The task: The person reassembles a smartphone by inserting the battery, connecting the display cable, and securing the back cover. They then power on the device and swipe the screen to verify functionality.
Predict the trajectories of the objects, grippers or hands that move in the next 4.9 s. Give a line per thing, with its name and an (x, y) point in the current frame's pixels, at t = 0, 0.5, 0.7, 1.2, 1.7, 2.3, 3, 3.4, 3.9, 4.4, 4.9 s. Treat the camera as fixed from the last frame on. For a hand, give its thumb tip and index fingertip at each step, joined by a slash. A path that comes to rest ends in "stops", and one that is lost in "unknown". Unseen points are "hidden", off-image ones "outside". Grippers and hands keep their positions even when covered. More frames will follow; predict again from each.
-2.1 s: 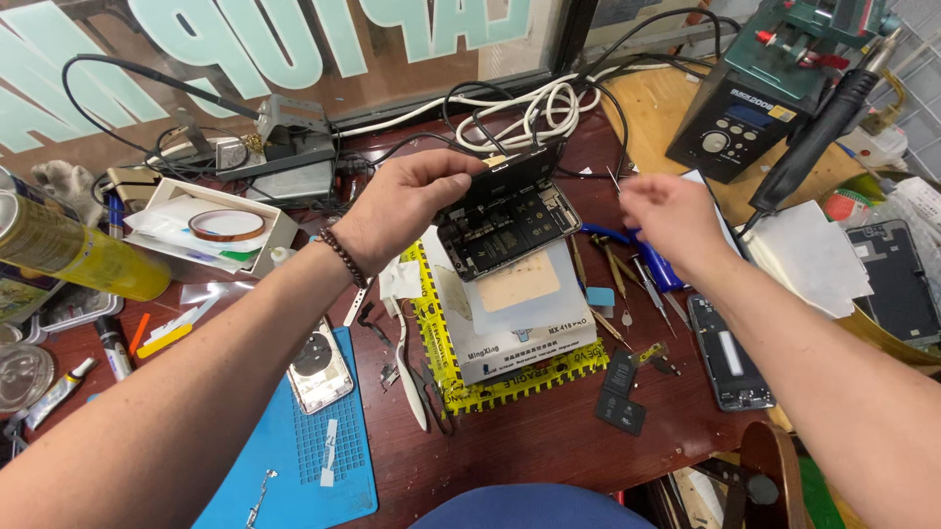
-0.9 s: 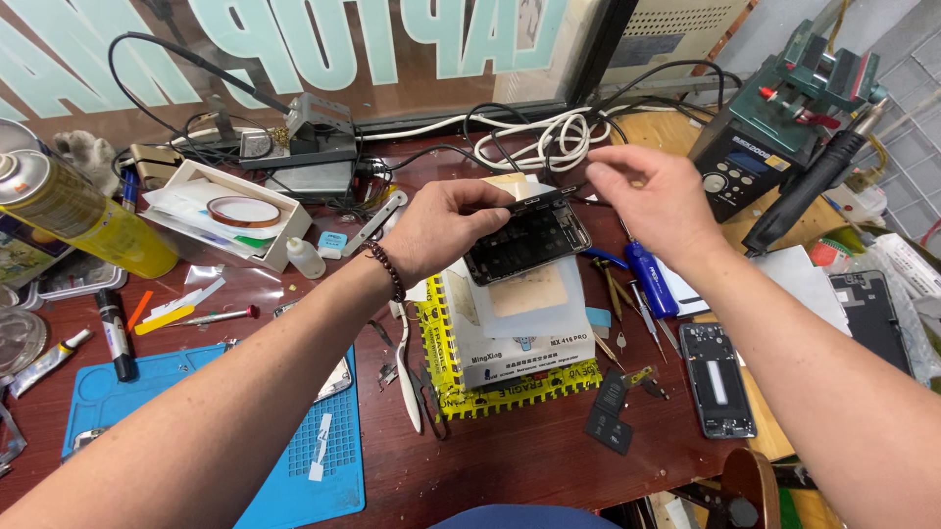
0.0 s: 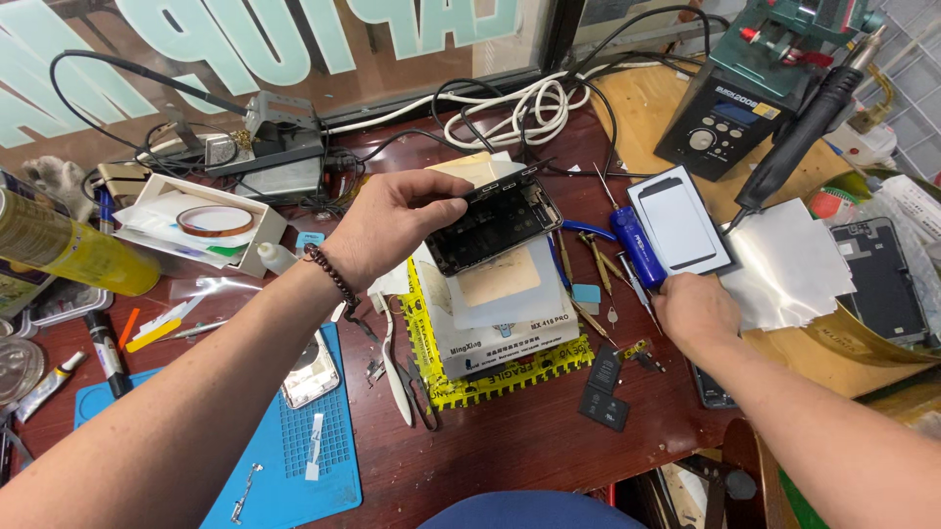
flat metal pry tool: (643, 294) (637, 289) (662, 302) (601, 193) (601, 201) (573, 275) (562, 255) (550, 250) (533, 258) (528, 257) (524, 251)
left hand: (458, 209)/(469, 195) (444, 171)/(462, 155) (443, 174)/(464, 146) (475, 279)/(477, 148) stops
right hand: (662, 301)/(666, 303) (653, 310)/(665, 303) (685, 319)/(681, 314) (588, 202)/(582, 198) (578, 201)/(569, 210) (563, 268)/(555, 250) (576, 263)/(573, 258) (558, 253)/(565, 253) (544, 263)/(550, 255) (540, 263)/(550, 263) (538, 254)/(547, 259)

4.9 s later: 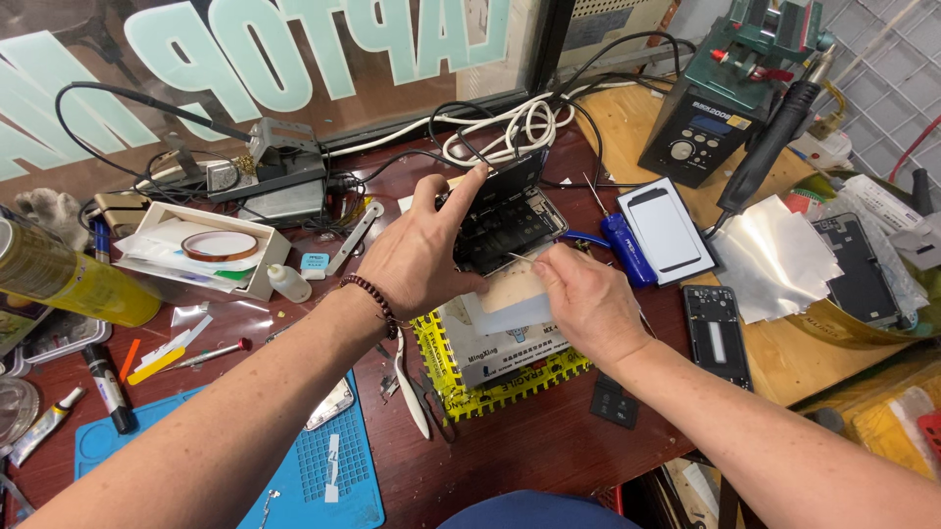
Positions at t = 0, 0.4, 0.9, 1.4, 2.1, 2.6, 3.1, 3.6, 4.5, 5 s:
black smartphone with hinged-open screen: (504, 217) (502, 217) (500, 217) (502, 216) (496, 217) (489, 218) (493, 230) (484, 261) stops
black L-shaped battery with white adhesive: (513, 234) (511, 233) (512, 235) (517, 210) (602, 190) (604, 196) (611, 189) (552, 213) (569, 239) (569, 242)
flat metal pry tool: (529, 260) (546, 254) (555, 244) (576, 226) (606, 202) (606, 209) (615, 202) (562, 226) (596, 114) (591, 123)
left hand: (478, 293)/(481, 162) (477, 294)/(480, 163) (477, 293)/(480, 162) (479, 293)/(484, 166) (469, 190)/(482, 168) (450, 177)/(469, 168) (467, 207)/(483, 193) (514, 161)/(521, 162) (534, 186)/(552, 170) (550, 191)/(567, 180)
right hand: (539, 264)/(547, 269) (555, 262)/(559, 255) (553, 250)/(550, 220) (555, 218)/(537, 200) (624, 216)/(636, 225) (623, 224)/(639, 232) (634, 218)/(649, 225) (601, 236)/(595, 250) (564, 176)/(567, 178) (566, 183)/(567, 188)

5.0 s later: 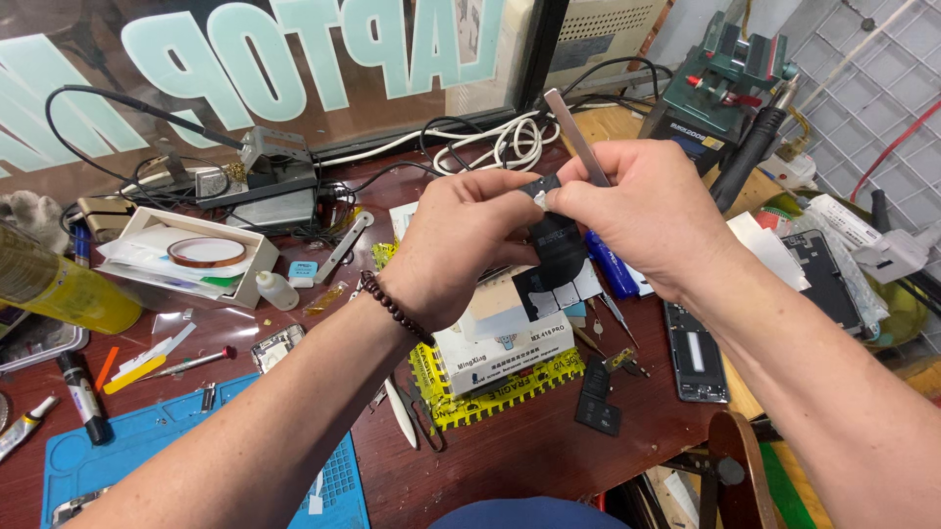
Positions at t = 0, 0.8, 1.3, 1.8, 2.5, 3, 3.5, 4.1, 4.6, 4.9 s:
black smartphone with hinged-open screen: (473, 271) (473, 271) (473, 271) (473, 271) (473, 271) hidden hidden (499, 236) (501, 238) (479, 233)
black L-shaped battery with white adhesive: (556, 253) (542, 265) (544, 249) (529, 260) (530, 213) (540, 197) (539, 200) (587, 195) (592, 227) (589, 232)
flat metal pry tool: (576, 140) (583, 108) (571, 136) (547, 159) (553, 165) (566, 149) (567, 158) (620, 168) (622, 207) (621, 211)
left hand: (538, 203)/(554, 194) (545, 204)/(546, 206) (529, 189)/(534, 192) (521, 198)/(518, 201) (491, 157)/(510, 162) (522, 234)/(536, 232) (523, 232)/(538, 222) (476, 265)/(468, 209) (466, 266)/(466, 235) (451, 197)/(454, 212)
right hand: (553, 196)/(553, 201) (558, 165)/(557, 178) (565, 182)/(558, 181) (553, 201)/(553, 204) (558, 203)/(563, 207) (570, 184)/(578, 194) (569, 195)/(568, 197) (615, 197)/(633, 197) (618, 232)/(619, 229) (619, 238)/(621, 236)

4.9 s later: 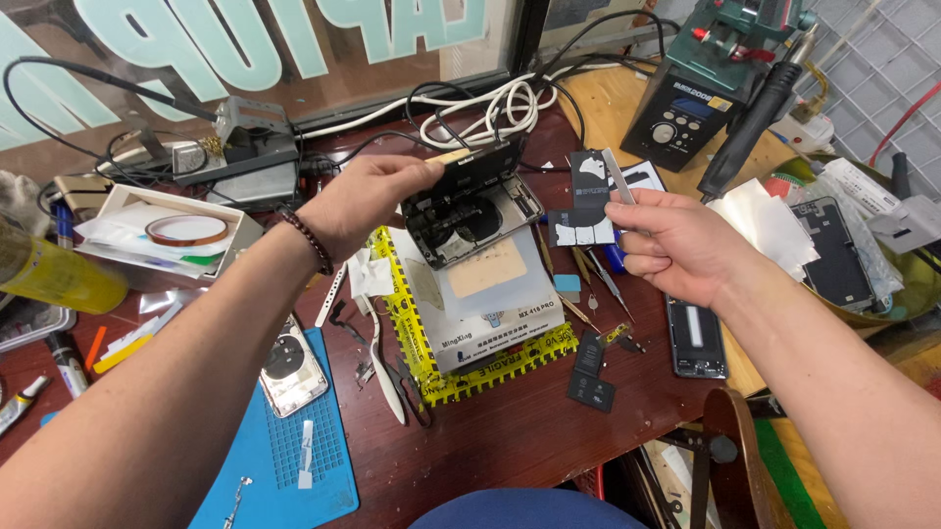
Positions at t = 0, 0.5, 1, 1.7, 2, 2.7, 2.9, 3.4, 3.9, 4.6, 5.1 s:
black L-shaped battery with white adhesive: (585, 203) (523, 269) (553, 213) (570, 188) (569, 187) (576, 185) (576, 184) (576, 177) (568, 176) (545, 170) (525, 176)
flat metal pry tool: (619, 179) (549, 237) (586, 188) (603, 173) (602, 172) (611, 169) (611, 169) (613, 165) (604, 160) (581, 145) (556, 159)
left hand: (437, 169)/(443, 184) (407, 139)/(435, 157) (399, 140)/(432, 158) (398, 144)/(429, 157) (396, 143)/(429, 160) (393, 141)/(427, 155) (396, 143)/(428, 158) (397, 143)/(429, 157) (398, 145)/(433, 167) (397, 164)/(429, 183) (398, 161)/(427, 178)
right hand: (617, 209)/(619, 207) (556, 270)/(553, 265) (584, 213)/(586, 210) (600, 186)/(603, 189) (599, 184)/(603, 186) (606, 181)/(617, 189) (606, 182)/(615, 188) (605, 176)/(611, 181) (595, 179)/(606, 180) (577, 178)/(577, 173) (551, 177)/(543, 168)

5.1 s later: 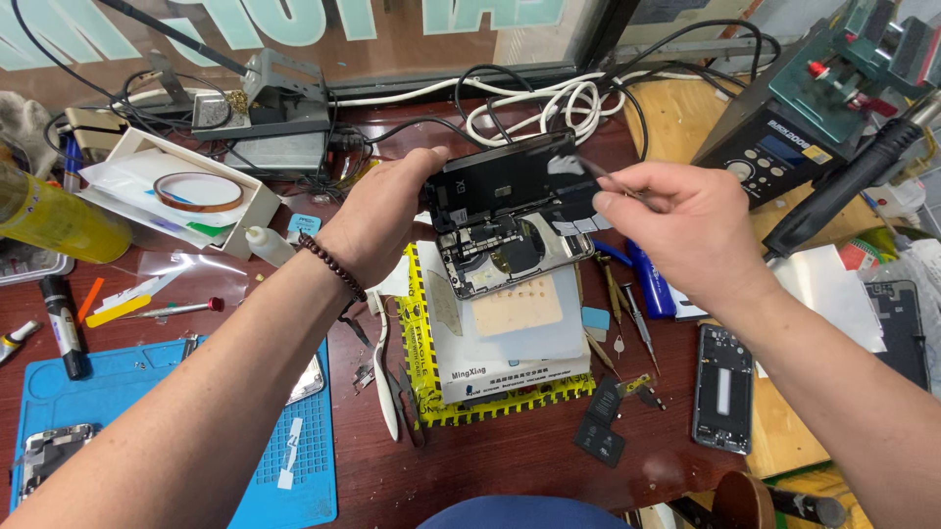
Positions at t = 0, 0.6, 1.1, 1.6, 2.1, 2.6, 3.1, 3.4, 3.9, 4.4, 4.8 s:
black L-shaped battery with white adhesive: (575, 194) (510, 240) (510, 246) (508, 245) (508, 246) (504, 245) (505, 245) (505, 245) (503, 244) (491, 250) (491, 253)
flat metal pry tool: (615, 182) (561, 236) (519, 278) (516, 278) (515, 275) (512, 269) (515, 270) (515, 269) (515, 269) (507, 255) (510, 267)
left hand: (438, 152)/(465, 174) (436, 146)/(463, 151) (436, 144)/(461, 150) (437, 145)/(462, 154) (436, 146)/(462, 146) (438, 148)/(465, 148) (436, 150)/(466, 155) (438, 150)/(467, 152) (439, 150)/(466, 154) (440, 147)/(468, 156) (445, 147)/(472, 160)
right hand: (604, 201)/(597, 190) (560, 262)/(539, 239) (558, 273)/(534, 255) (558, 270)/(533, 252) (555, 267)/(533, 249) (556, 260)/(531, 244) (556, 264)/(532, 252) (554, 264)/(531, 253) (557, 264)/(532, 251) (541, 255)/(512, 234) (544, 256)/(509, 235)

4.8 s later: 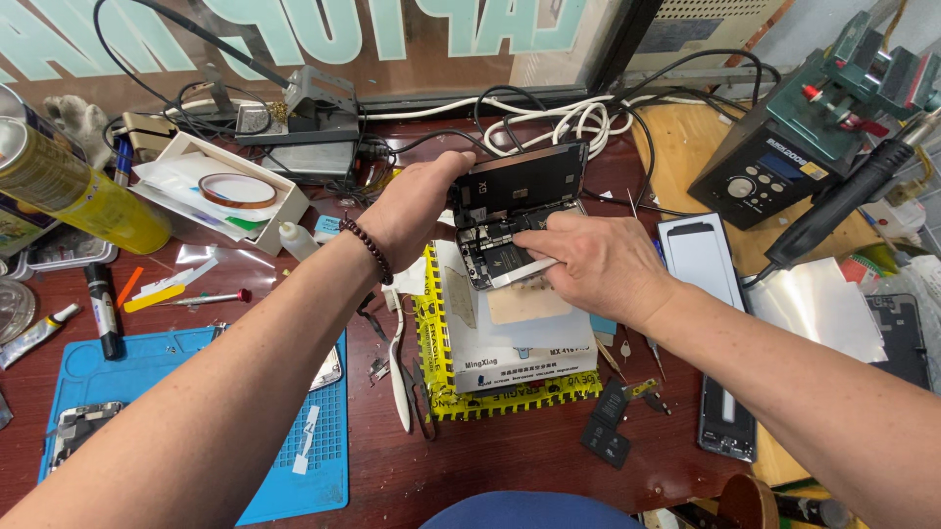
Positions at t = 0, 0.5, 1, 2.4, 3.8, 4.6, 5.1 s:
black smartphone with hinged-open screen: (519, 213) (523, 212) (523, 212) (533, 215) (530, 224) (529, 242) (526, 175)
black L-shaped battery with white adhesive: (504, 259) (515, 252) (504, 257) (512, 257) (529, 249) hidden hidden
flat metal pry tool: (522, 272) (528, 266) (552, 250) (532, 243) (561, 258) hidden hidden
left hand: (465, 157)/(489, 171) (468, 156)/(493, 176) (474, 158)/(499, 174) (492, 164)/(513, 190) (496, 174)/(507, 201) (495, 290)/(494, 219) (513, 154)/(491, 141)
right hand: (555, 262)/(521, 241) (556, 260)/(534, 233) (523, 251)/(547, 258) (524, 262)/(564, 264) (573, 255)/(585, 242) (617, 267)/(628, 239) (557, 188)/(536, 166)

